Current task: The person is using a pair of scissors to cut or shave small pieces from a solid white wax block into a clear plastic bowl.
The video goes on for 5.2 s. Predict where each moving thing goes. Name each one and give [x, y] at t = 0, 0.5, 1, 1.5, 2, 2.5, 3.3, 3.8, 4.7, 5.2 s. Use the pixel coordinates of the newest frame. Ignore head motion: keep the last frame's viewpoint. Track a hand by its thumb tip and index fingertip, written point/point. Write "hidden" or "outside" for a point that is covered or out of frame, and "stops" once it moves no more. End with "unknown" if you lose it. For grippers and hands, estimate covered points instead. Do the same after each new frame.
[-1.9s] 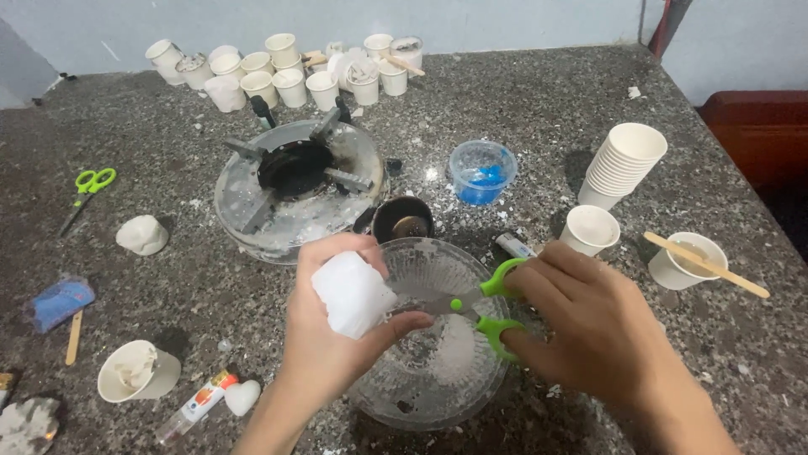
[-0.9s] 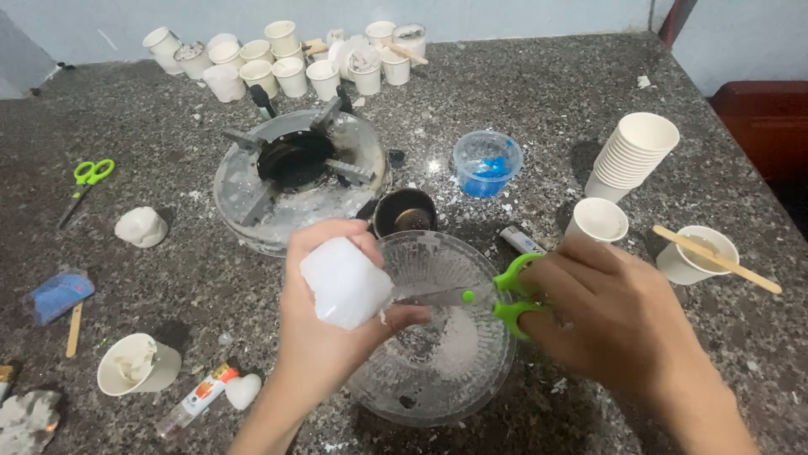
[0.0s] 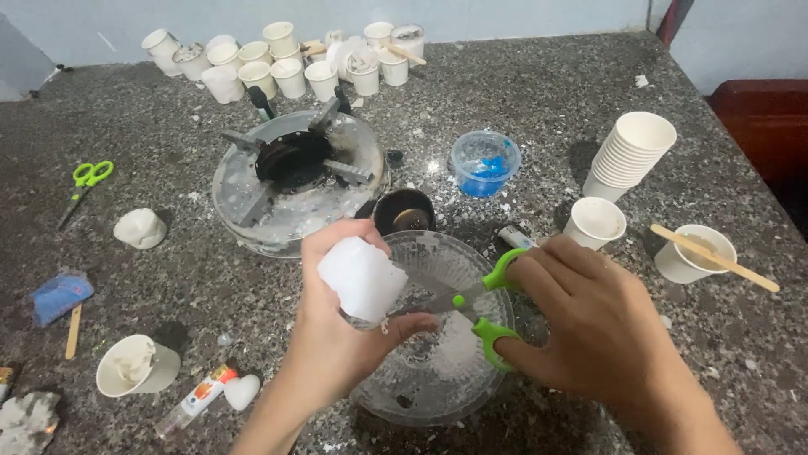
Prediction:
white wax block: [362, 278] [344, 286] [346, 281] [347, 268] [357, 271] [355, 276] [344, 282] [351, 270] [342, 289] [334, 277]
left hand: [436, 321]/[365, 226] [426, 312]/[358, 241] [425, 307]/[359, 237] [427, 321]/[346, 214] [429, 314]/[354, 219] [429, 305]/[361, 226] [418, 297]/[352, 234] [431, 330]/[343, 216] [423, 324]/[349, 234] [411, 296]/[342, 229]
right hand: [488, 329]/[506, 286] [494, 314]/[506, 293] [515, 297]/[513, 290] [512, 324]/[520, 279] [494, 333]/[507, 287] [499, 323]/[513, 300] [509, 301]/[513, 292] [492, 331]/[507, 282] [481, 327]/[496, 297] [504, 300]/[514, 301]

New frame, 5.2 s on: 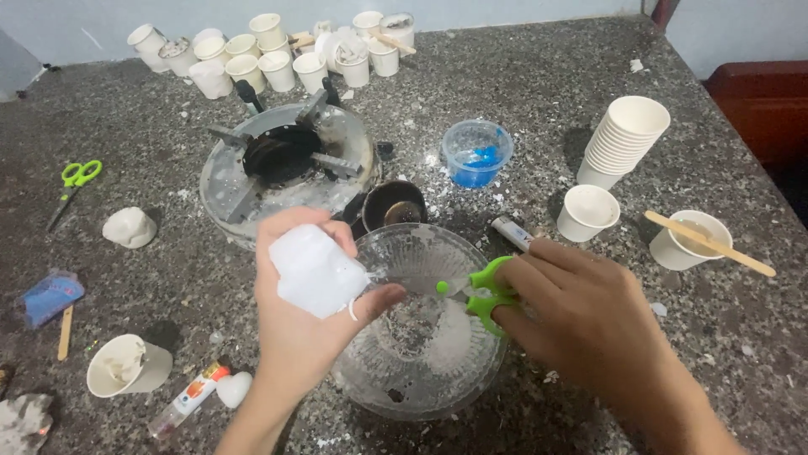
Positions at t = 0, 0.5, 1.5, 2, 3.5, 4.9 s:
white wax block: [317, 270] [327, 262] [340, 268] [327, 268] [341, 265] [328, 273]
left hand: [397, 288]/[325, 221] [409, 313]/[320, 210] [418, 304]/[338, 212] [407, 294]/[334, 213] [418, 315]/[330, 205] [403, 291]/[350, 222]
right hand: [494, 290]/[504, 291] [489, 319]/[498, 274] [480, 331]/[495, 287] [489, 319]/[500, 295] [483, 333]/[496, 282] [490, 311]/[497, 300]

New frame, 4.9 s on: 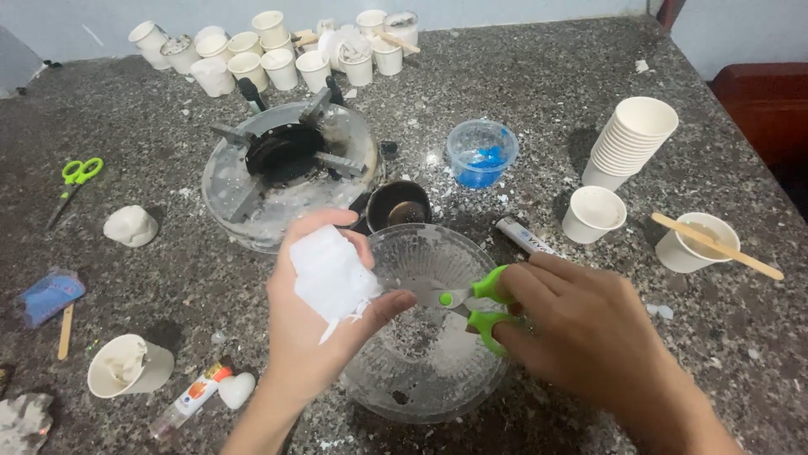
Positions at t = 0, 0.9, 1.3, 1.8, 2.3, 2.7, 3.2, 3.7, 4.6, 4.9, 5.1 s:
white wax block: [333, 274] [345, 267] [351, 279] [338, 277] [332, 279] [335, 277] [349, 278] [351, 259] [355, 276] [345, 280] [339, 282]
large green-handled scissors: [452, 300] [459, 292] [455, 299] [449, 302] [449, 300] [451, 300] [465, 296] [477, 287] [456, 306] [450, 309] [450, 308]
left hand: [409, 293]/[355, 222] [428, 339]/[310, 188] [428, 324]/[345, 220] [419, 308]/[336, 217] [413, 306]/[335, 220] [414, 300]/[345, 221] [423, 304]/[369, 225] [432, 332]/[326, 198] [433, 322]/[354, 234] [428, 318]/[344, 232] [426, 316]/[341, 232]
right hand: [496, 313]/[503, 302] [480, 323]/[502, 275] [473, 334]/[496, 288] [468, 325]/[501, 296] [482, 320]/[504, 298] [485, 317]/[510, 300] [504, 310]/[516, 294] [506, 320]/[523, 281] [486, 348]/[512, 303] [477, 343]/[503, 302] [475, 340]/[495, 301]

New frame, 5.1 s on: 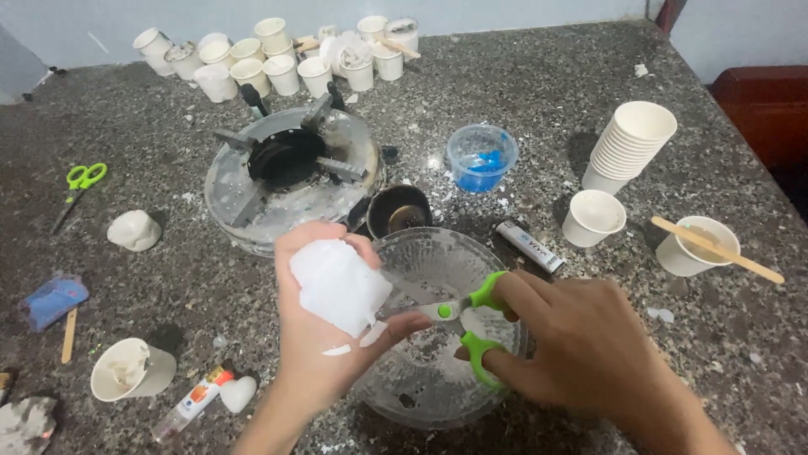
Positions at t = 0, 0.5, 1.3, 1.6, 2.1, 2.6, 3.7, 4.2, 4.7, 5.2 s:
white wax block: [340, 286] [330, 286] [342, 291] [345, 295] [354, 272] [358, 275] [341, 290] [337, 288] [344, 275] [358, 274]
large green-handled scissors: [449, 311] [450, 311] [463, 313] [471, 311] [474, 304] [468, 304] [455, 312] stops
left hand: [426, 319]/[341, 235] [416, 316]/[333, 235] [421, 314]/[352, 241] [425, 322]/[358, 244] [437, 337]/[341, 221] [438, 341]/[345, 226] [422, 321]/[340, 245] [415, 308]/[343, 238] [423, 328]/[339, 231] [431, 330]/[352, 240]
right hand: [474, 343]/[495, 304] [486, 343]/[504, 314] [509, 339]/[523, 319] [518, 332]/[528, 320] [500, 347]/[516, 294] [490, 347]/[513, 292] [482, 344]/[515, 318] [490, 335]/[533, 323] [477, 349]/[504, 298] [475, 351]/[504, 300]

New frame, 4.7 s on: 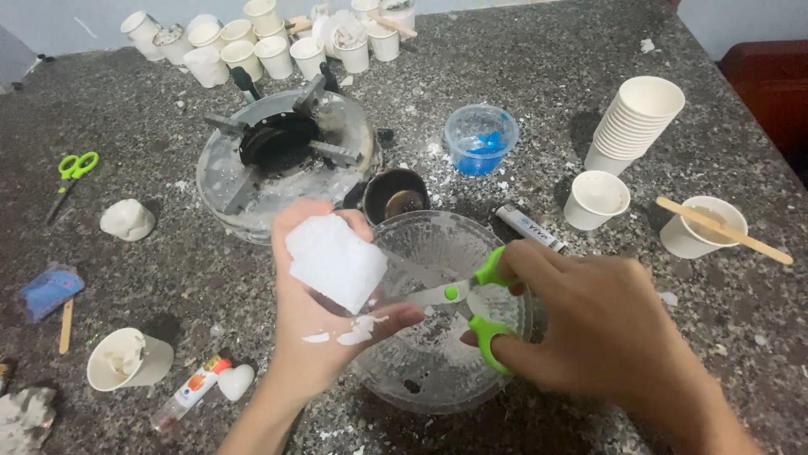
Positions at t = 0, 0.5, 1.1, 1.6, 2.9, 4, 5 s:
white wax block: [336, 262] [350, 260] [343, 266] [331, 275] [337, 267] [355, 263] [351, 286]
left hand: [419, 315]/[329, 216] [427, 316]/[343, 225] [420, 313]/[337, 233] [407, 308]/[327, 225] [413, 291]/[331, 223] [431, 314]/[345, 226] [429, 306]/[354, 241]
right hand: [475, 335]/[503, 283] [474, 337]/[503, 285] [466, 339]/[500, 297] [467, 335]/[501, 306] [501, 333]/[508, 287] [485, 350]/[506, 288] [502, 330]/[519, 300]

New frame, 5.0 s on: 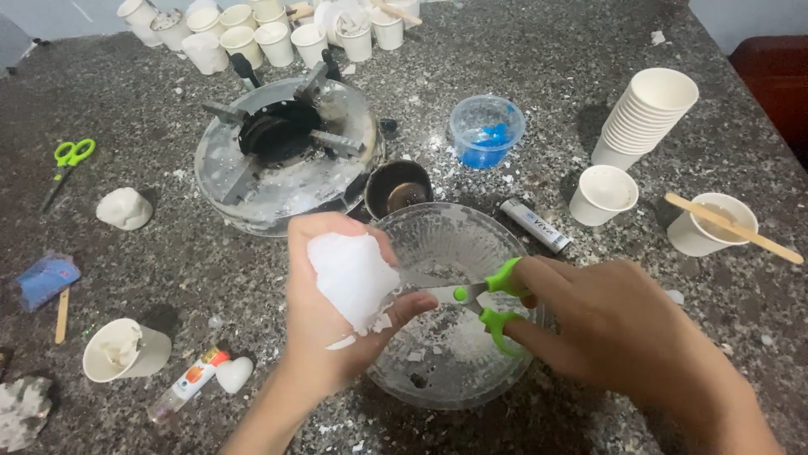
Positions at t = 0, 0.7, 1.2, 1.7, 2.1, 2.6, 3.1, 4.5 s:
white wax block: [353, 279] [355, 275] [348, 259] [353, 258] [349, 252] [338, 257] [354, 256] [373, 271]
large green-handled scissors: [465, 294] [468, 290] [490, 271] [480, 302] [468, 318] [482, 284] [468, 290] [467, 291]
left hand: [432, 301]/[357, 233] [433, 295]/[360, 229] [386, 264]/[346, 220] [383, 249]/[349, 221] [408, 261]/[341, 205] [411, 274]/[348, 198] [427, 314]/[348, 211] [442, 307]/[390, 223]
right hand: [505, 326]/[523, 296] [519, 316]/[526, 286] [546, 296]/[568, 296] [520, 334]/[551, 332] [519, 353]/[536, 343] [514, 335]/[527, 284] [502, 341]/[523, 283] [498, 330]/[522, 279]

